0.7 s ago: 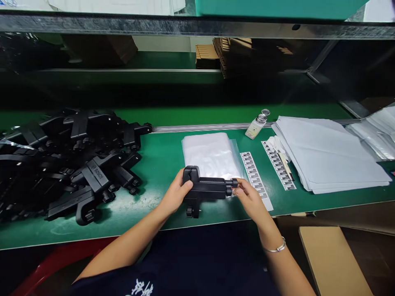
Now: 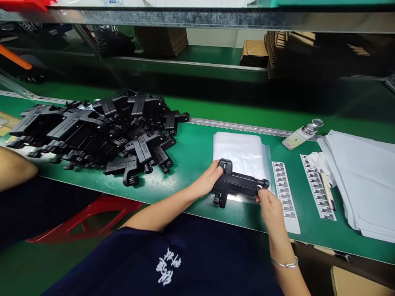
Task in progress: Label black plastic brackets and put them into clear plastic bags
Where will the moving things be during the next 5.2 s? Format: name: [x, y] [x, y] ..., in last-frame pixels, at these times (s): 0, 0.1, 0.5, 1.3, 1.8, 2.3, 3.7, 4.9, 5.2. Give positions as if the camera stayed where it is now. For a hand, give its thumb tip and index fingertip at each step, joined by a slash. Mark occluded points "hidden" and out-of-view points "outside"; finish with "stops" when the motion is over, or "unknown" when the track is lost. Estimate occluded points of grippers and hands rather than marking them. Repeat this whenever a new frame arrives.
black plastic bracket: [236, 184] [236, 183] [226, 171] [252, 196] [250, 196] [228, 193] [231, 182] stops
white barcode label strip: [285, 196] [285, 196] [285, 196] [285, 196] [285, 196] [285, 196] [282, 204] [282, 193] [282, 193]
small barcode sticker: hidden hidden hidden hidden hidden hidden [285, 223] [235, 184] [235, 184]
left hand: [222, 167]/[227, 162] [220, 165]/[225, 161] [212, 155]/[221, 163] [250, 172]/[254, 167] [232, 186]/[236, 167] [229, 164]/[239, 170] [293, 227]/[287, 222] [224, 176]/[231, 168] [224, 176]/[231, 168]
right hand: [259, 189]/[254, 198] [260, 189]/[252, 197] [220, 200]/[226, 205] [268, 193]/[253, 184] [272, 208]/[268, 189] [238, 210]/[245, 192] [292, 236]/[288, 232] [241, 180]/[241, 186] [240, 179]/[240, 185]

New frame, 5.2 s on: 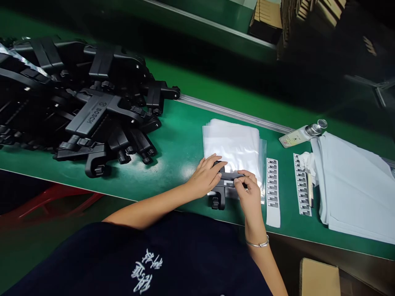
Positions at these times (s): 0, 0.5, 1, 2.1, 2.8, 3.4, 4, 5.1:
black plastic bracket: [225, 182] [225, 182] [225, 182] [224, 182] [273, 214] [283, 199] [270, 195] [248, 200]
small barcode sticker: [230, 183] [229, 183] [229, 183] [225, 182] [285, 226] hidden hidden [255, 203]
right hand: [236, 179]/[235, 185] [236, 179]/[235, 186] [236, 180]/[235, 186] [237, 190]/[239, 174] [284, 230]/[293, 216] [285, 219]/[272, 208] [273, 213]/[267, 201] [260, 219]/[261, 206]

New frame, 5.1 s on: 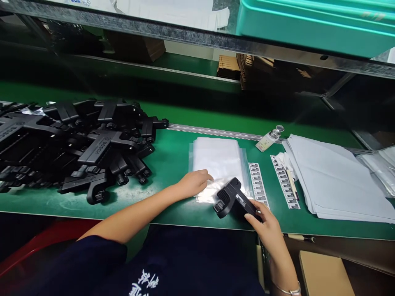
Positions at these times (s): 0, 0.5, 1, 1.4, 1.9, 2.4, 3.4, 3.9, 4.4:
black plastic bracket: [235, 199] [218, 220] [224, 209] [218, 205] [210, 212] [218, 185] [209, 178] [209, 204] [216, 196]
small barcode sticker: [241, 201] [224, 216] [228, 208] [223, 202] [210, 210] hidden hidden hidden hidden
clear plastic bag: [216, 171] [216, 173] [191, 174] [189, 178] [192, 179] [204, 176] [222, 192] [220, 208] [221, 201]
left hand: [206, 183]/[213, 184] [209, 190]/[212, 193] [212, 189]/[221, 182] [201, 193]/[208, 183] [206, 201]/[217, 194] [221, 194]/[230, 188] [249, 249]/[265, 255] [209, 200]/[211, 193] [215, 189]/[211, 170]
right hand: [247, 213]/[247, 202] [237, 228]/[231, 213] [238, 220]/[237, 205] [230, 212]/[226, 201] [224, 220]/[221, 204] [223, 202]/[227, 190] [220, 193]/[220, 179] [230, 202]/[234, 183] [223, 218]/[229, 179]

